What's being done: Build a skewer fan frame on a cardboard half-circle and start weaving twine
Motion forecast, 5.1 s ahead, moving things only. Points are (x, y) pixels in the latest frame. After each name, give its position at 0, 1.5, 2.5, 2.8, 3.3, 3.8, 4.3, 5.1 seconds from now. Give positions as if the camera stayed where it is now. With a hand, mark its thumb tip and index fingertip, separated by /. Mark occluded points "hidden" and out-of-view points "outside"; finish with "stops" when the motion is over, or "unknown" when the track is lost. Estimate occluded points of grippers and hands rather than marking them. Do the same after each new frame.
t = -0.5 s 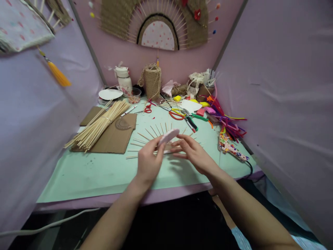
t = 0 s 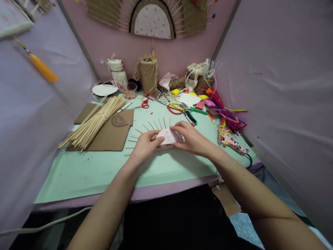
pink dotted half-circle cover: (166, 137) (168, 142) (167, 142) (168, 142) (166, 141) (166, 141) (170, 141) (162, 132)
wooden skewer fan frame: (164, 131) (164, 131) (164, 131) (164, 131) (164, 131) (164, 131) (168, 135) (158, 122)
left hand: (166, 137)/(166, 133) (162, 146)/(163, 139) (157, 144)/(163, 144) (163, 148)/(168, 147) (161, 146)/(166, 148) (161, 148)/(167, 149) (165, 153)/(170, 150) (153, 138)/(150, 130)
right hand: (174, 142)/(169, 131) (184, 141)/(178, 131) (179, 145)/(174, 142) (177, 144)/(174, 141) (174, 144)/(168, 146) (173, 144)/(170, 148) (177, 140)/(170, 133) (181, 144)/(184, 137)

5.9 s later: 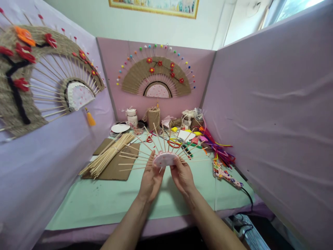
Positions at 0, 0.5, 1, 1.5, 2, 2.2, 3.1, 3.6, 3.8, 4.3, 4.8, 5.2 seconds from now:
pink dotted half-circle cover: (166, 160) (159, 153) (162, 153) (162, 154) (166, 155) (166, 157) (165, 158) (166, 157) (164, 157) (165, 157) (156, 150) (156, 151)
wooden skewer fan frame: (165, 151) (159, 145) (162, 146) (162, 148) (163, 147) (163, 150) (164, 151) (165, 149) (164, 149) (164, 150) (155, 142) (155, 143)
left hand: (156, 162)/(155, 153) (151, 150)/(153, 147) (153, 153)/(154, 148) (153, 153)/(156, 149) (164, 156)/(161, 149) (164, 158)/(164, 150) (161, 155)/(160, 155) (163, 155)/(161, 154) (162, 155)/(161, 155) (161, 155)/(160, 154) (147, 151)/(150, 149) (147, 151)/(150, 150)
right hand: (175, 158)/(171, 157) (169, 154)/(166, 158) (172, 151)/(170, 155) (170, 153)/(170, 156) (172, 152)/(170, 152) (173, 153)/(169, 151) (169, 155)/(168, 154) (171, 153)/(170, 154) (169, 154)/(169, 155) (167, 155)/(168, 155) (168, 155)/(168, 155) (170, 153)/(166, 162)

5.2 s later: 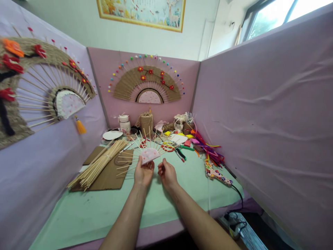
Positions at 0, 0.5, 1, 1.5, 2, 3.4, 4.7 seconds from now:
pink dotted half-circle cover: (150, 156) (152, 155) (166, 156) (161, 155) (155, 152) (157, 156) (157, 153)
wooden skewer fan frame: (149, 148) (151, 148) (166, 148) (161, 147) (154, 144) (156, 149) (156, 146)
left hand: (141, 156)/(144, 155) (144, 156)/(146, 156) (154, 162)/(149, 157) (97, 125)/(79, 117) (152, 150)/(150, 149) (155, 153)/(153, 152) (151, 150)/(151, 149)
right hand: (164, 157)/(160, 166) (157, 163)/(161, 158) (170, 156)/(171, 158) (167, 155)/(168, 158) (161, 149)/(161, 150) stops

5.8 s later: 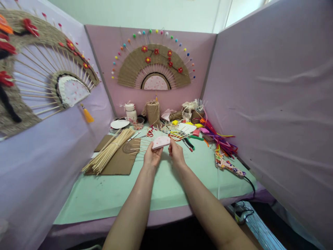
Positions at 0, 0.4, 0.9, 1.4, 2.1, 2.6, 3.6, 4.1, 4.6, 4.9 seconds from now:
left hand: (153, 142)/(155, 142) (157, 142)/(161, 142) (163, 139)/(166, 143) (160, 141)/(161, 141) (160, 142)/(159, 141) (161, 143)/(160, 141) (163, 142)/(161, 140) stops
right hand: (171, 139)/(171, 149) (170, 139)/(170, 150) (166, 140)/(168, 150) (170, 140)/(168, 143) (169, 141)/(169, 140) (169, 142)/(170, 141) (170, 141)/(170, 140) (168, 142)/(171, 140) stops

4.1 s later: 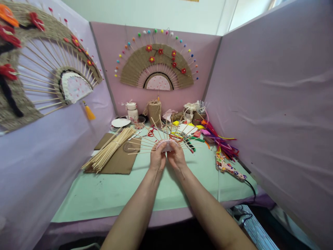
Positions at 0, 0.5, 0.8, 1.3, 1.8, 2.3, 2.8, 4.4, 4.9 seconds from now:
pink dotted half-circle cover: (166, 146) (168, 145) (168, 144) (164, 142) (165, 143) (166, 142) (165, 143) (171, 140) (161, 140)
wooden skewer fan frame: (166, 139) (167, 138) (167, 138) (164, 136) (165, 137) (166, 137) (163, 137) (164, 136) (160, 133)
left hand: (166, 143)/(164, 141) (167, 143)/(164, 139) (167, 143)/(164, 142) (158, 142)/(158, 141) (159, 141)/(163, 144) (160, 142)/(163, 143) (158, 142)/(159, 141) (166, 144)/(164, 140) (157, 140)/(157, 139)
right hand: (170, 142)/(173, 140) (171, 141)/(173, 140) (174, 140)/(174, 140) (173, 140)/(170, 145) (172, 142)/(172, 146) (172, 141)/(172, 146) (161, 148)/(165, 144) (163, 148)/(158, 142) (166, 144)/(166, 151)

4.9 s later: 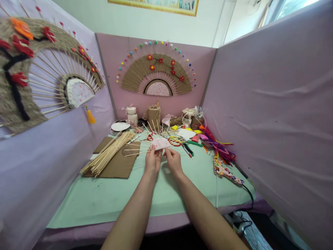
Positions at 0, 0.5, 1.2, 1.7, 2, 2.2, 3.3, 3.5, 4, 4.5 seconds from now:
pink dotted half-circle cover: (160, 144) (164, 145) (164, 149) (163, 149) (164, 149) (164, 150) (165, 151) (163, 149) (163, 152) (172, 173)
wooden skewer fan frame: (159, 137) (163, 139) (163, 142) (162, 142) (163, 142) (163, 143) (164, 143) (162, 142) (163, 146) (171, 165)
left hand: (156, 144)/(156, 144) (160, 145)/(161, 143) (158, 147)/(160, 145) (155, 147)/(160, 144) (158, 146)/(161, 145) (159, 147)/(160, 146) (160, 147)/(161, 146) (155, 146)/(158, 145) (153, 149)/(158, 147) (164, 179)/(167, 175)
right hand: (165, 148)/(165, 155) (171, 145)/(172, 147) (169, 146)/(171, 147) (169, 146)/(170, 147) (168, 146)/(169, 147) (167, 146)/(168, 146) (168, 145)/(169, 146) (169, 145)/(169, 147) (169, 151)/(169, 154) (188, 172)/(186, 172)

